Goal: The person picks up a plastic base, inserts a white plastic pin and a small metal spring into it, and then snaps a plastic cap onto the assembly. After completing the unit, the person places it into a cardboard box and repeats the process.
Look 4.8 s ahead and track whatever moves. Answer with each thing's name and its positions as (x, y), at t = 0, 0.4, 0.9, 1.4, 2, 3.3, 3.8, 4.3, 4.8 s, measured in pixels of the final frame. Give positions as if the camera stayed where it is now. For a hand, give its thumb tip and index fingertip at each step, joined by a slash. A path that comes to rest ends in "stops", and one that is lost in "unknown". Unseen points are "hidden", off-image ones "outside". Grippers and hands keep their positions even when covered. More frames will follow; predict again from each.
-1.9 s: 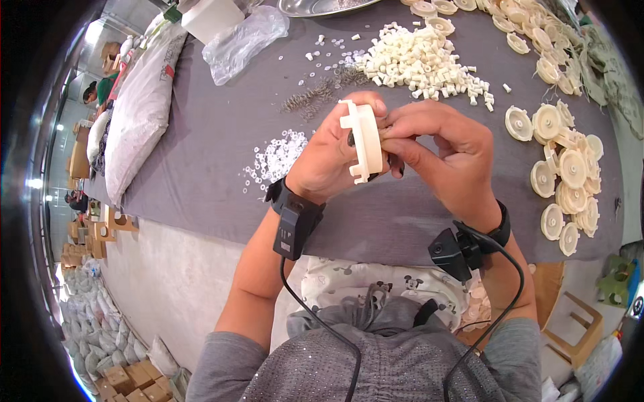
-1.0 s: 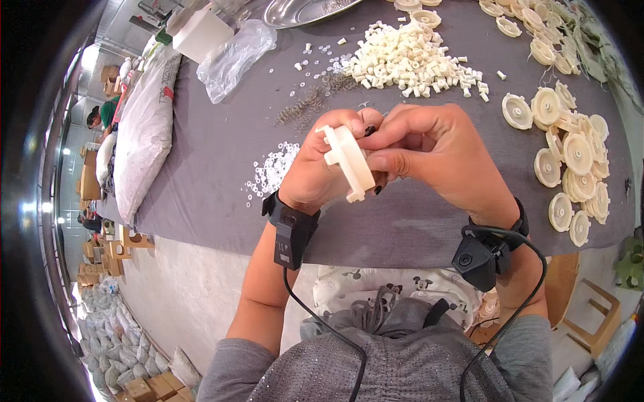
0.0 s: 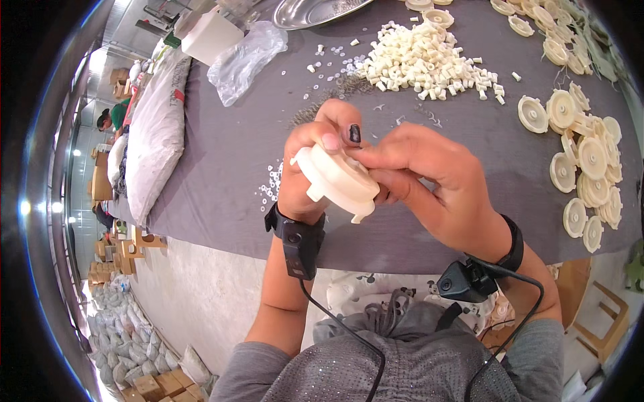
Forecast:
cream round plastic base: (337, 181) (325, 174) (382, 130) (608, 132) hidden hidden hidden hidden hidden
white plastic pin: hidden hidden hidden hidden hidden hidden (431, 126) (415, 132) (411, 144)
left hand: (313, 160)/(322, 145) (307, 163)/(309, 136) (369, 143)/(377, 97) (394, 139)/(403, 122) (400, 144)/(404, 132) (358, 107)/(357, 107) (346, 131)/(343, 120) (397, 145)/(400, 128) (401, 153)/(394, 124)
right hand: (382, 176)/(357, 159) (384, 182)/(356, 160) (401, 135)/(400, 102) (615, 126)/(615, 118) (538, 133)/(545, 112) (437, 131)/(437, 122) (435, 133)/(434, 124) (425, 134)/(413, 127) (423, 141)/(412, 136)

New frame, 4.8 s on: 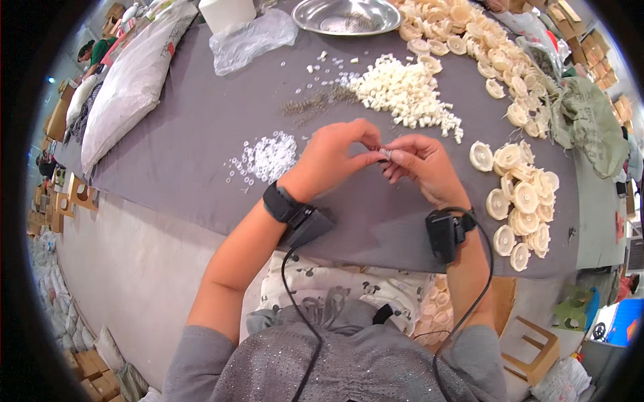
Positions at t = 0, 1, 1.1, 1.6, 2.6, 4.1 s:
cream round plastic base: (430, 64) (423, 58) (434, 50) (399, 115) (401, 131) (241, 151)
white plastic pin: (386, 154) hidden hidden (404, 128) hidden hidden
left hand: (376, 159)/(378, 134) (421, 59)/(415, 51) (429, 48)/(420, 41) (389, 123)/(393, 105) (402, 144)/(398, 127) (235, 154)/(241, 129)
right hand: (397, 153)/(388, 148) (385, 144)/(383, 139) (408, 130)/(403, 127) (412, 135)/(407, 124) (409, 139)/(411, 134) (317, 158)/(316, 147)

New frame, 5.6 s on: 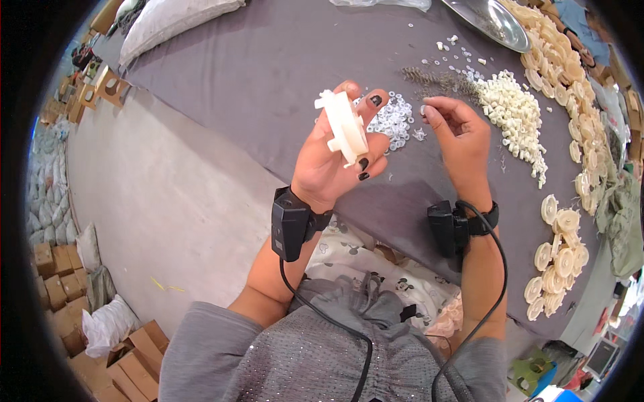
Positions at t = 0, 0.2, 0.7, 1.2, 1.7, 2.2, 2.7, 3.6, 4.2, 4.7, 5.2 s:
cream round plastic base: (343, 128) (352, 132) (368, 144) (373, 154) (348, 145) (349, 152) (405, 133) hidden hidden hidden hidden
small white plastic washer cap: (424, 110) (419, 112) (397, 136) hidden hidden hidden hidden hidden hidden hidden hidden
large bunch of assembled cream bases: (555, 269) (555, 269) (555, 269) (555, 269) (555, 269) (555, 269) (555, 269) (555, 269) (559, 267) (550, 267) (535, 300)
small bunch of assembled cream bases: hidden hidden hidden hidden hidden hidden hidden hidden (571, 223) (573, 233) (570, 239)
left hand: (336, 129)/(355, 90) (343, 134)/(361, 95) (360, 148)/(378, 103) (373, 159)/(386, 117) (341, 183)/(343, 103) (344, 196)/(340, 111) (393, 143)/(392, 103) (426, 174)/(426, 189) (555, 240)/(569, 205) (557, 258)/(573, 227) (545, 301)/(558, 281)
right hand: (430, 111)/(428, 106) (429, 118)/(424, 112) (410, 140)/(405, 128) (403, 150)/(396, 140) (388, 171)/(388, 156) (384, 168)/(382, 154) (420, 152)/(431, 120) (586, 240)/(592, 234) (590, 236)/(598, 226) (564, 273)/(565, 270) (552, 305)/(554, 299)

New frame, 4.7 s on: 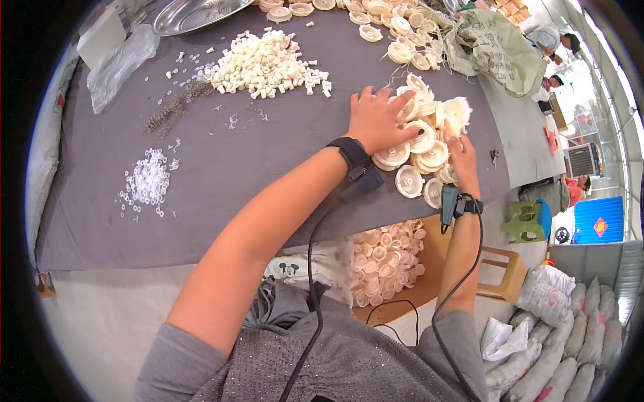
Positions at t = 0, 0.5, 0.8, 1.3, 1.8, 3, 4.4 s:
large bunch of assembled cream bases: (425, 146) (438, 183) (459, 208) hidden hidden hidden hidden
left hand: (416, 133)/(409, 94) (441, 178)/(440, 151) (452, 239)/(460, 213) (455, 219)/(458, 207) (419, 107)/(415, 73) (385, 294)/(386, 283) (361, 274)/(357, 270)
right hand: (447, 137)/(450, 134) (461, 173)/(460, 166) (470, 228)/(473, 217) (477, 206)/(482, 196) (436, 96)/(440, 91) (446, 273)/(448, 267) (368, 272)/(381, 268)

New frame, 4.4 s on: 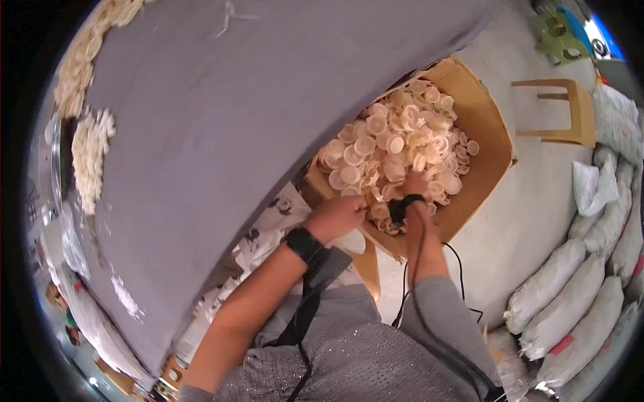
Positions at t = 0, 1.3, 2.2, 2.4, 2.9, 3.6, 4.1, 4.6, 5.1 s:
left hand: (363, 216)/(360, 210) (358, 218)/(360, 209) (366, 221)/(367, 212) (366, 221)/(366, 212) (369, 216)/(366, 212) (249, 281)/(259, 262) (219, 322)/(222, 313) (336, 339)/(331, 330) (330, 359)/(331, 348)
right hand: (401, 179)/(414, 166) (400, 146)/(409, 139) (422, 180)/(432, 173) (440, 164)/(452, 160) (360, 152)/(362, 147) (427, 16)/(437, 20) (159, 127)/(168, 103) (154, 129)/(159, 114) (171, 122)/(179, 114)

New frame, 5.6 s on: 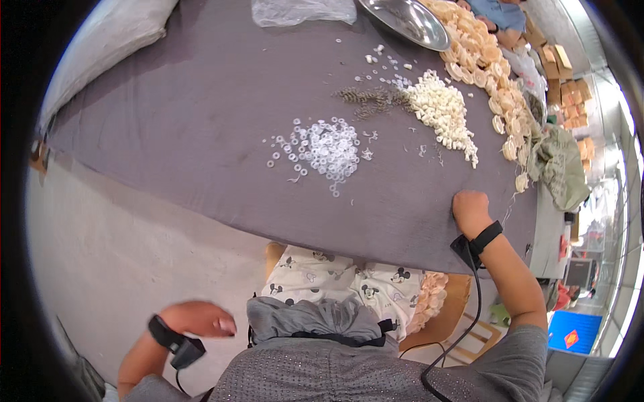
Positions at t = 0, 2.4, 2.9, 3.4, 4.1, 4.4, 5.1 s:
bunch of empty cream bases: hidden (530, 157) (530, 157) (530, 157) (494, 141) (489, 159) (470, 181)
bunch of empty cream bases: hidden hidden hidden hidden (535, 106) (535, 106) (515, 112)
right hand: (461, 208)/(462, 209) (591, 243)/(587, 225) (588, 263)/(588, 249) (590, 261)/(590, 250) (511, 164)/(515, 163) (501, 168)/(508, 161) (517, 140)/(522, 140)

